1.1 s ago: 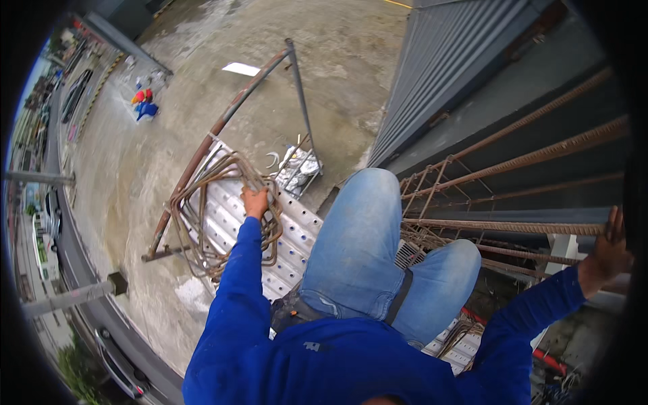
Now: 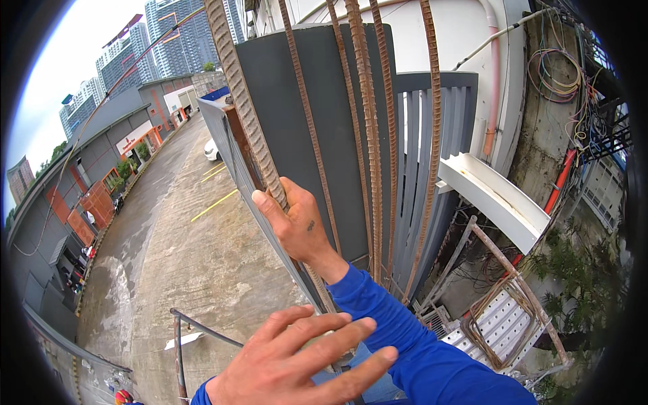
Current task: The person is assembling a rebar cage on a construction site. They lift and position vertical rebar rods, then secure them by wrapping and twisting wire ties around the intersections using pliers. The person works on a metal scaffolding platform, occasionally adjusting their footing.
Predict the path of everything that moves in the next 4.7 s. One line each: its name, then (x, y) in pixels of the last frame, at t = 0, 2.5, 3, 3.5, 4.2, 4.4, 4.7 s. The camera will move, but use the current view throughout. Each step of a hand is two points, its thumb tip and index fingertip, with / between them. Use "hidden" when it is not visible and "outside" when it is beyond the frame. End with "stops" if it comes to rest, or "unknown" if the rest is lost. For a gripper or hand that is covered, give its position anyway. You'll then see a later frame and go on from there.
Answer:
bundle of short rusty rebar rods: hidden outside outside outside outside (525, 370) (462, 335)
right hand: (253, 196)/(266, 207) outside outside outside (556, 376)/(558, 381) (550, 355)/(570, 325) outside

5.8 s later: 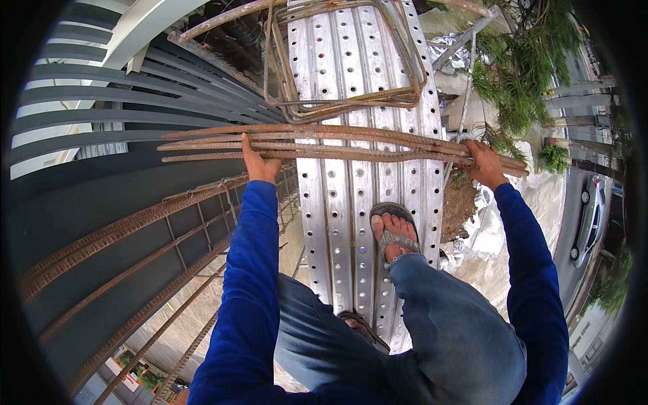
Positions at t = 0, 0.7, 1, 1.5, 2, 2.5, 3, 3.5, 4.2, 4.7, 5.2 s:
bundle of short rusty rebar rods: (349, 143) (357, 142) (351, 141) (352, 123) stops
bundle of short rusty rebar rods: hidden hidden hidden hidden hidden (496, 240) (492, 269) (510, 228) (516, 222) (527, 190) (450, 56)
left hand: (243, 134)/(257, 131) (223, 145)/(240, 137) (239, 160)/(242, 162) (167, 317)/(149, 308) (44, 258)/(42, 243) (55, 230)/(60, 217) (50, 222)/(57, 220) (476, 253)/(482, 199) (529, 232)/(522, 217) (546, 203)/(534, 182) (510, 118)/(481, 74)
right hand: (470, 168)/(466, 141) (481, 155)/(475, 123) (468, 158)/(460, 120) (365, 168)/(359, 130) (355, 147)/(350, 116) (403, 194)/(406, 176) (483, 278)/(501, 266) (506, 231)/(520, 218) (538, 206)/(550, 202) (544, 175)/(564, 132) (218, 94)/outside

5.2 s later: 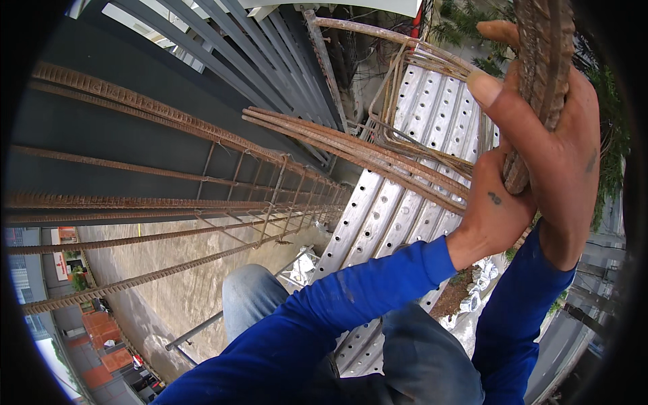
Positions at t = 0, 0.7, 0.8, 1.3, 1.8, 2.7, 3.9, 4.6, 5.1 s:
bundle of short rusty rebar rods: (526, 142) (382, 172) (381, 176) (373, 178) (380, 174) (380, 165) (376, 161) (373, 160) (366, 179)
left hand: (545, 192)/(538, 161) (350, 128)/(353, 132) (344, 136)/(349, 140) (349, 156)/(328, 166) (362, 160)/(340, 172) (363, 161)/(343, 172) (362, 161)/(343, 171) (364, 159)/(344, 172) (338, 158)/(335, 156)
right hand: (481, 88)/(487, 43) (497, 251)/(509, 246) (486, 242)/(501, 232) (443, 228)/(458, 208) (447, 223)/(460, 199) (454, 223)/(466, 199) (452, 223)/(465, 200) (452, 223)/(465, 199) (440, 235)/(458, 207)

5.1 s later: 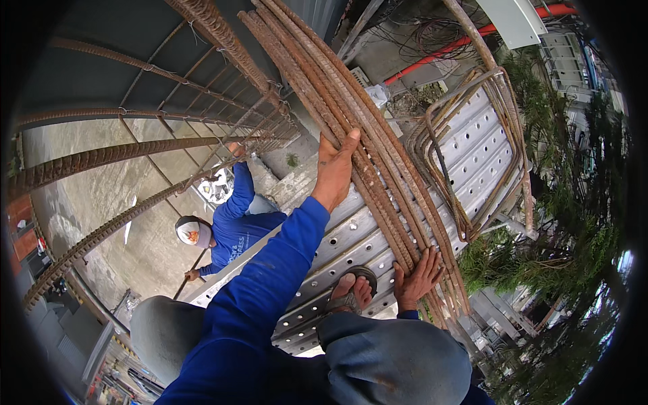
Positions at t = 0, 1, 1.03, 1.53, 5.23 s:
bundle of short rusty rebar rods: (359, 167) (398, 154) (398, 154) (385, 143) (375, 135)
left hand: (353, 132)/(342, 120) (391, 113)/(380, 109) (391, 113)/(380, 111) (244, 292)/(246, 270) (243, 215)/(243, 208)
right hand: (396, 263)/(428, 249) (409, 255)/(435, 242) (411, 254)/(436, 241) (376, 210)/(378, 181) unknown

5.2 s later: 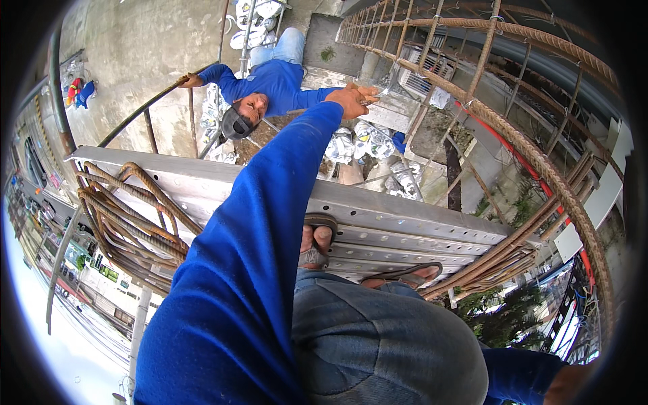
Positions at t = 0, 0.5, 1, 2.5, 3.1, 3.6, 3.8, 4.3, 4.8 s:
hooked rebar tying tool: hidden hidden (336, 114) (332, 125) (384, 251) hidden hidden hidden hidden
bundle of silver tie wire: (383, 89) (373, 115) (366, 87) (342, 47) (437, 201) (520, 256) (472, 240) (470, 248) (469, 256)
left hand: (368, 112)/(363, 101) (376, 139)/(369, 134) (366, 99)/(357, 107) (336, 71)/(343, 81) (414, 174)/(440, 160) unknown

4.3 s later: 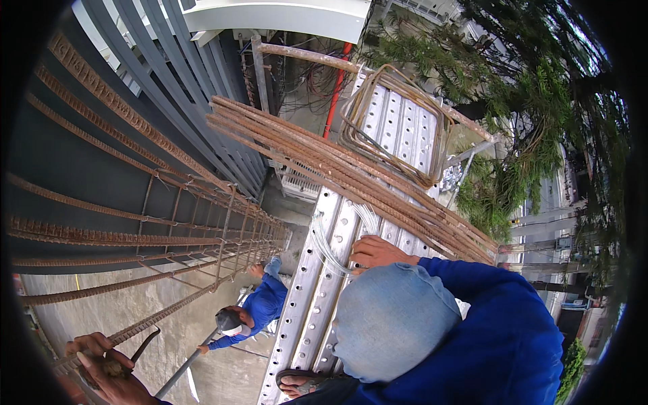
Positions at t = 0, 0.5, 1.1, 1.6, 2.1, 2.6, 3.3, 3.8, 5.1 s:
hooked rebar tying tool: (127, 359) (117, 373) hidden hidden hidden hidden hidden hidden hidden
rectangular rebar stirrup: hidden (392, 126) (426, 47) (464, 117) (516, 272) hidden hidden hidden hidden
right hand: (360, 260)/(356, 253) (415, 174)/(422, 167) (472, 67)/(477, 65) (541, 151)/(534, 149) (566, 263)/(556, 240) unknown

